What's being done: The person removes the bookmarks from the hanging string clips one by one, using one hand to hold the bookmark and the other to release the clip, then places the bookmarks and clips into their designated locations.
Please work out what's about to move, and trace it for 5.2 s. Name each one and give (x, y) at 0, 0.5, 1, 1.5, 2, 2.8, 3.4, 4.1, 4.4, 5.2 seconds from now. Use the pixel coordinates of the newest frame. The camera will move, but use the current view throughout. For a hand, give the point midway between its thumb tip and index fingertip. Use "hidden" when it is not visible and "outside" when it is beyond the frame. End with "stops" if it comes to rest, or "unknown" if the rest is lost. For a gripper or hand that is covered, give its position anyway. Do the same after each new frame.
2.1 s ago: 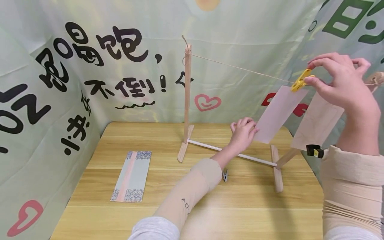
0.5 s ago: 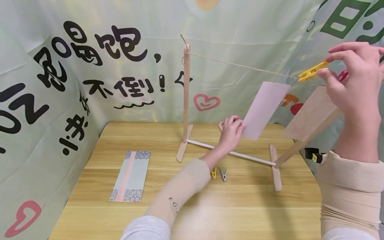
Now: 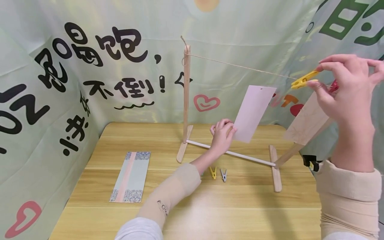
lilac bookmark: (254, 113) (242, 117) (228, 123) (218, 127) (203, 133) (182, 143) (168, 151) (156, 161) (153, 165) (148, 173)
yellow clip: (305, 79) (295, 90) (287, 102) (274, 115) (263, 126) (250, 141) (243, 154) (240, 165) (238, 169) (237, 177)
left hand: (241, 128) (232, 132) (219, 137) (209, 141) (197, 148) (177, 157) (164, 165) (152, 175) (147, 177) (140, 182)
right hand: (321, 71) (310, 85) (297, 101) (280, 116) (268, 128) (254, 143) (247, 153) (242, 164) (241, 167) (241, 175)

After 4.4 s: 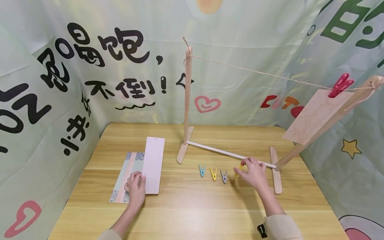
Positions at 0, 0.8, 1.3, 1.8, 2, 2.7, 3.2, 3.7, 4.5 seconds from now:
lilac bookmark: (154, 165) (146, 173) (145, 175) (143, 176) (143, 175) (144, 175) (144, 174) stops
yellow clip: (239, 171) (238, 179) (236, 181) (235, 182) (234, 183) hidden hidden hidden (235, 180)
left hand: (147, 178) (140, 183) (138, 184) (136, 185) (136, 184) (135, 186) (135, 186) (136, 185) (136, 180)
right hand: (242, 168) (242, 176) (240, 176) stops

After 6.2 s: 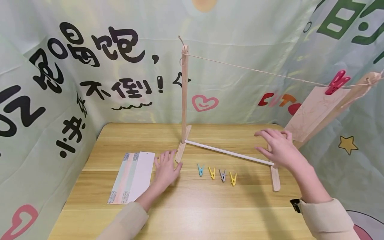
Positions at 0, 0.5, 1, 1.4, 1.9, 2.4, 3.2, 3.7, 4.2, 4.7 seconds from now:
left hand: (182, 157) (198, 149) (218, 144) (229, 140) (247, 135) (261, 132) (280, 131) (291, 128) (293, 129) (288, 130)
right hand: (259, 143) (281, 127) (299, 110) (318, 96) (336, 78) (344, 73) (344, 72) (341, 75) stops

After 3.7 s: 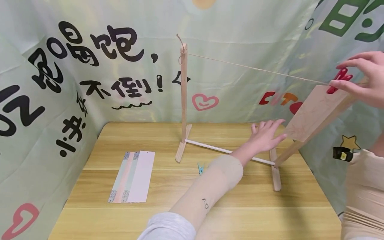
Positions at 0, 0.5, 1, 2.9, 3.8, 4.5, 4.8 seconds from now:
peach patterned bookmark: (315, 113) (313, 114) (309, 114) (285, 118) (257, 125) (234, 133) (226, 135)
red clip: (339, 80) (341, 81) (340, 80) (348, 77) (325, 98) (292, 120) (285, 123)
left hand: (292, 127) (294, 128) (289, 129) (267, 130) (246, 137) (228, 144) (220, 147)
right hand: (343, 73) (345, 74) (345, 73) (357, 69) (336, 97) (298, 120) (289, 125)

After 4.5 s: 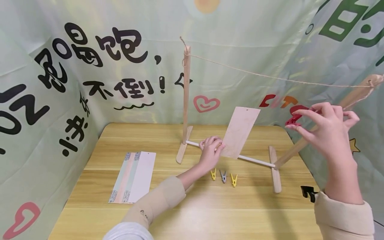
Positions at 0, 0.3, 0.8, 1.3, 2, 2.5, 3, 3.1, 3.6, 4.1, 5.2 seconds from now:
peach patterned bookmark: (239, 132) (230, 134) (215, 140) (203, 146) (184, 155) (166, 161) (158, 164) (157, 166) (153, 171) (150, 175) (148, 176)
red clip: (294, 121) (287, 124) (273, 136) (263, 145) (254, 158) (251, 167) (251, 176) (250, 178) (250, 181) (248, 184) (244, 185)
left hand: (229, 146) (222, 148) (209, 153) (197, 159) (179, 169) (163, 175) (152, 178) (151, 179) (146, 181) (143, 184) (141, 186)
right hand: (299, 121) (291, 126) (277, 139) (265, 149) (255, 160) (252, 168) (252, 176) (251, 177) (251, 182) (251, 185) (247, 182)

